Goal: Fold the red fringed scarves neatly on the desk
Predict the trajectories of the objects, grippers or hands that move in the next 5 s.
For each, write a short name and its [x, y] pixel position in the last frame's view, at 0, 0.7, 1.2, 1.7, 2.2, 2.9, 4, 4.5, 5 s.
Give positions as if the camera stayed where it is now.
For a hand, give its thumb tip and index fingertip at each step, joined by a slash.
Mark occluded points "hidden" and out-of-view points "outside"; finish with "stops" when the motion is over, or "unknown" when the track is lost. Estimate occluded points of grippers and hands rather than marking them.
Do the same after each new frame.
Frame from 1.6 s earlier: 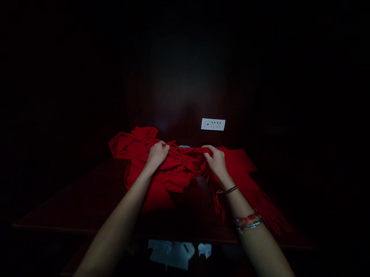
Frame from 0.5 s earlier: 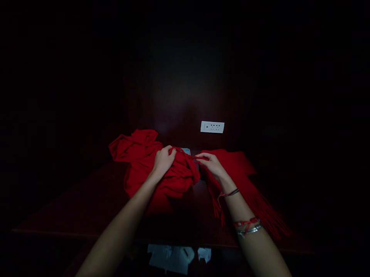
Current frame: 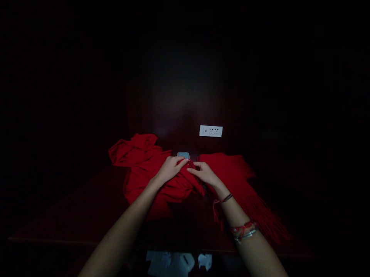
red fringed scarf: [168, 186] [171, 188] [170, 184] [168, 173] [176, 189] [182, 194] [168, 171] [168, 170] [155, 162]
left hand: [188, 160]/[188, 166] [201, 167]/[200, 155] [190, 151]/[189, 151] [195, 121]/[194, 116] [197, 138]/[201, 133] [208, 163]/[207, 153] [168, 99]/[168, 104] [158, 109]/[158, 114] [99, 74]/[102, 80]
right hand: [189, 168]/[187, 167] [201, 156]/[204, 154] [193, 161]/[194, 160] [199, 121]/[200, 125] [200, 144]/[202, 143] [212, 160]/[211, 157] [188, 146]/[192, 141] [192, 145]/[189, 147] [237, 134]/[233, 135]

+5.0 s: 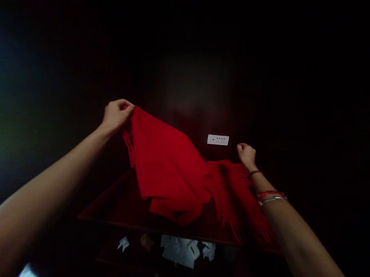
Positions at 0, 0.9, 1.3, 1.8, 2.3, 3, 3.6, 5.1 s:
red fringed scarf: [171, 169] [169, 191] [180, 196] [183, 189] [181, 187] stops
left hand: [136, 109]/[136, 110] [173, 148]/[173, 149] [190, 159]/[189, 159] [189, 149]/[190, 151] [189, 153]/[190, 149] [186, 149]/[187, 151] [188, 153]/[189, 155] [189, 156]/[193, 147]
right hand: [239, 147]/[236, 147] [181, 155]/[183, 155] [192, 164]/[192, 166] [190, 158]/[191, 162] [193, 157]/[192, 159] [191, 160]/[192, 162] [190, 156]/[189, 158] [193, 157]/[195, 156]

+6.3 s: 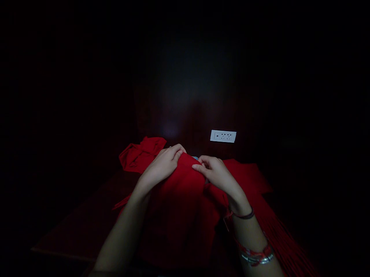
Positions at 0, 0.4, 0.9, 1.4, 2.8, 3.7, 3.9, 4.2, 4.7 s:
red fringed scarf: [178, 206] [179, 206] [180, 205] [179, 206] [179, 215] [182, 215] [181, 220] stops
left hand: [184, 152]/[187, 155] [185, 151]/[186, 155] [186, 155]/[187, 157] [189, 158]/[192, 156] [176, 168]/[175, 175] [192, 174]/[192, 177] [192, 175]/[195, 176] [197, 183]/[197, 184] [193, 176]/[196, 178]
right hand: [193, 165]/[199, 171] [193, 171]/[195, 174] [195, 171]/[194, 170] [196, 172]/[197, 172] [199, 180]/[203, 184] [206, 181]/[204, 182] [204, 186]/[202, 187] [207, 182]/[205, 179] [206, 185]/[205, 185]

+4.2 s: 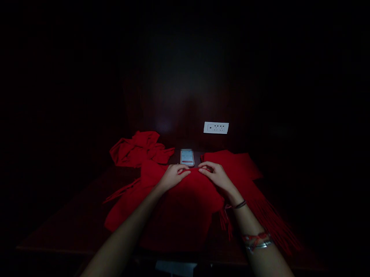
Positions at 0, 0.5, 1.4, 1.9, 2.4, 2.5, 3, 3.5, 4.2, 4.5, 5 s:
left hand: [190, 172]/[190, 173] [186, 165]/[189, 167] [188, 168]/[190, 167] [188, 167]/[189, 166] [193, 170]/[192, 169] [189, 166]/[189, 167] [176, 158]/[176, 158] [190, 170]/[193, 164] [183, 161]/[180, 162] [197, 178]/[195, 167] [178, 164]/[180, 163]

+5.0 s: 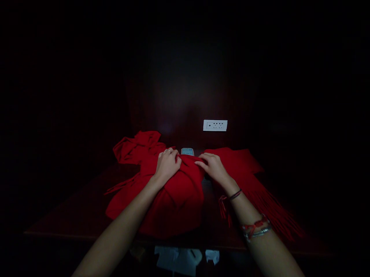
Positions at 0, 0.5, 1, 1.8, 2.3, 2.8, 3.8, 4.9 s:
red fringed scarf: [168, 195] [167, 197] [167, 197] [167, 197] [166, 197] [149, 192] stops
smartphone with lit screen: [187, 152] [187, 152] [187, 152] [187, 152] [187, 152] [183, 151] [182, 138] [187, 152]
left hand: [177, 157]/[179, 156] [189, 163]/[188, 164] [174, 160]/[182, 160] [185, 159]/[184, 161] [173, 165]/[174, 165] [153, 163]/[155, 165] [154, 163]/[157, 166] [160, 159]/[161, 159]
right hand: [195, 162]/[197, 162] [197, 167]/[197, 165] [195, 166]/[195, 166] [201, 159]/[197, 158] [201, 167]/[199, 168] [179, 160]/[192, 151] [192, 156]/[198, 134] [185, 161]/[198, 150]

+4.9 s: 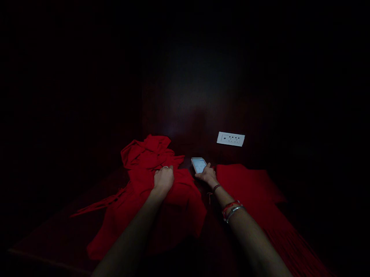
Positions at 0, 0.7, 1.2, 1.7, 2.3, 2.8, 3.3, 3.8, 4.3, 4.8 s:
red fringed scarf: [156, 212] [156, 210] [163, 219] [160, 220] [163, 217] [164, 217] [165, 221] [169, 217] [179, 225] [187, 215]
left hand: [170, 171]/[170, 171] [179, 167]/[180, 168] [209, 170]/[213, 173] [209, 186]/[212, 190] [195, 175]/[196, 174] [206, 183]/[207, 177] [216, 193]/[216, 192] [196, 170]/[197, 175] [218, 194]/[222, 184] [195, 178]/[199, 176]
right hand: [196, 175]/[210, 164] [190, 168]/[188, 163] [222, 187]/[225, 185] [224, 195]/[225, 188] [230, 188]/[236, 190] [220, 195]/[223, 196] [222, 197]/[223, 197] [226, 202]/[231, 202] [222, 198]/[222, 195] [232, 184]/[231, 183]

